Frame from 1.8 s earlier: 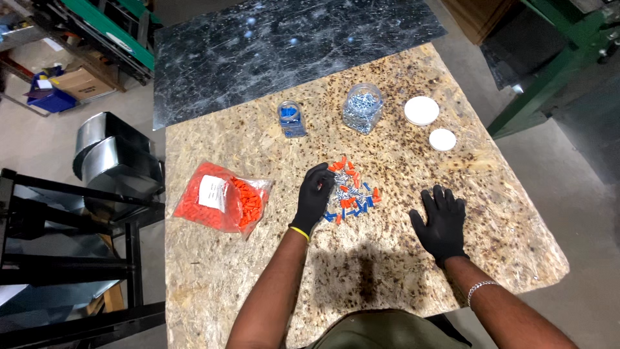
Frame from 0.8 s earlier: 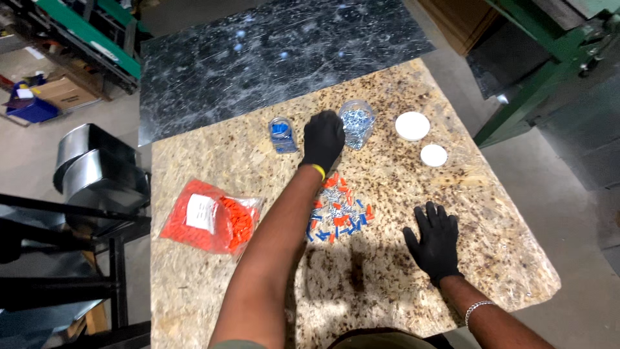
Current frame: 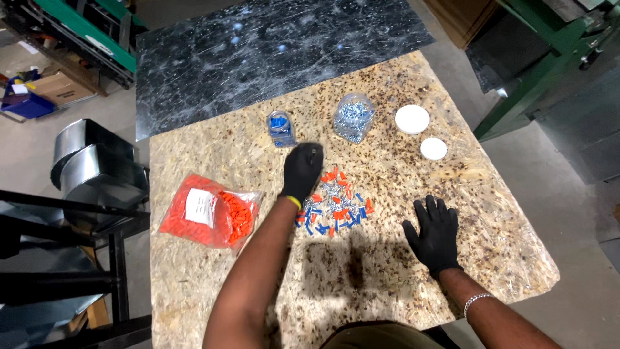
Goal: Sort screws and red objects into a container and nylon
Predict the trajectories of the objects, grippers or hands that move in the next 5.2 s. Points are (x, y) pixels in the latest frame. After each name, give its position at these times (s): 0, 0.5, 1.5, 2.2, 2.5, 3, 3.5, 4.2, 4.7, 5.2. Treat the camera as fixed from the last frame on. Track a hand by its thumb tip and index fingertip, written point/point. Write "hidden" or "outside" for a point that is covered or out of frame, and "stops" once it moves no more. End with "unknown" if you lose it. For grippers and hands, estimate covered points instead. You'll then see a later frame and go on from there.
small silver screw: hidden hidden (315, 179) (345, 109) hidden hidden hidden hidden hidden hidden
left hand: (324, 148)/(321, 147) (315, 189)/(315, 185) (317, 182)/(316, 181) (350, 99)/(348, 105) (334, 106)/(337, 104) (284, 188)/(286, 179) (297, 213)/(294, 205) (307, 204)/(303, 196) (308, 197)/(302, 186) (235, 217)/(224, 205)

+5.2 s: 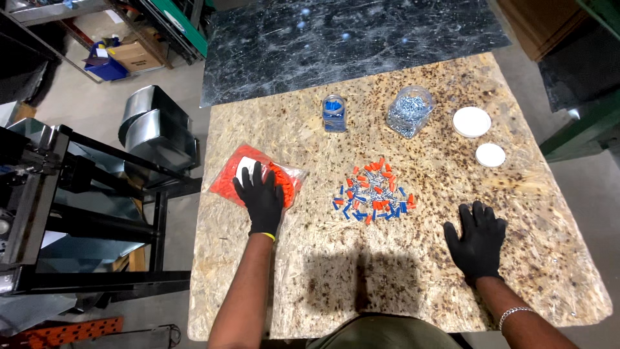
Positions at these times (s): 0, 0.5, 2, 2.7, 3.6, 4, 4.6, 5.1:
left hand: (279, 187)/(271, 174) (345, 192)/(339, 189) (322, 91)/(319, 85) (350, 172)/(353, 165) (363, 177)/(365, 168) (369, 162)/(370, 159) (294, 180)/(289, 173) (327, 179)/(330, 170)

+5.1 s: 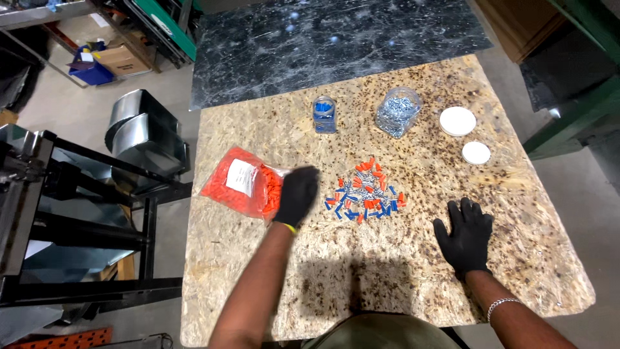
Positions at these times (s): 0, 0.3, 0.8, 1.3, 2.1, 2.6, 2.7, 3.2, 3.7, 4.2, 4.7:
left hand: (319, 179)/(321, 170) (344, 188)/(341, 185) (344, 184)/(342, 176) (347, 178)/(341, 173) (257, 182)/(256, 170) (342, 189)/(345, 186) (353, 189)/(354, 184) (373, 180)/(371, 178) (372, 179)/(371, 180) (372, 162)/(366, 166) (397, 98)/(398, 98)

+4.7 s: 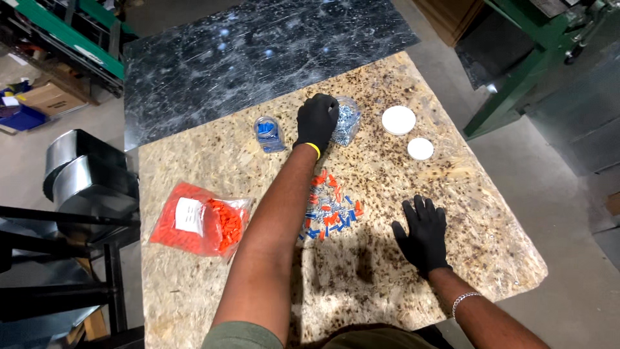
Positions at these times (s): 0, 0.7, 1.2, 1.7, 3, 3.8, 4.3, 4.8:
left hand: (335, 108)/(335, 108) (324, 115)/(325, 109) (299, 188)/(301, 182) (308, 190)/(307, 192) (318, 148)/(313, 152) (305, 146)/(307, 139) (305, 211)/(299, 202) (293, 201)/(295, 206)

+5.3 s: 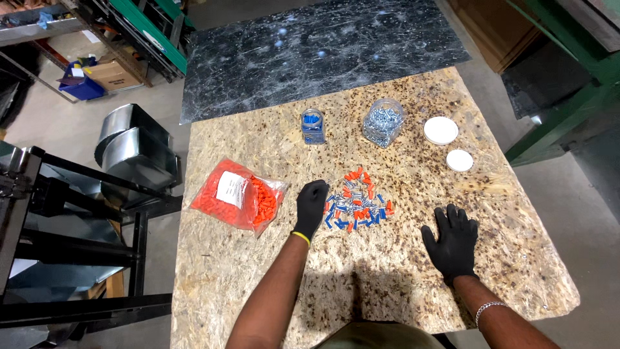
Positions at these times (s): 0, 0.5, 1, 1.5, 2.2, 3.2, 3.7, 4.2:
left hand: (327, 185)/(327, 187) (376, 119)/(373, 124) (355, 126)/(357, 126) (320, 193)/(319, 194) (327, 200)/(326, 200) (305, 121)/(300, 115) (319, 132)/(321, 130) (346, 215)/(341, 202)

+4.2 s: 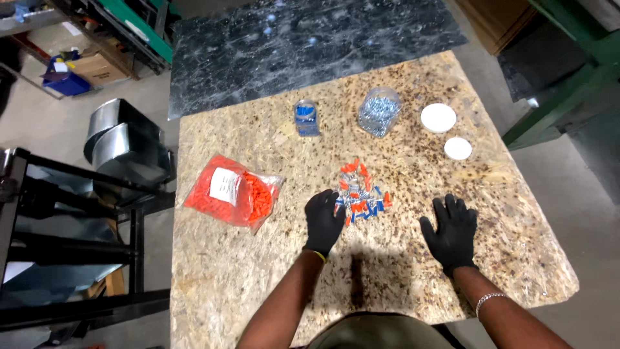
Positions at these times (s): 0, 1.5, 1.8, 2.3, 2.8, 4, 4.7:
left hand: (344, 207)/(338, 194) (329, 172)/(329, 171) (365, 116)/(362, 120) (353, 119)/(348, 122) (331, 189)/(331, 188) (345, 189)/(343, 192) (378, 95)/(375, 99)

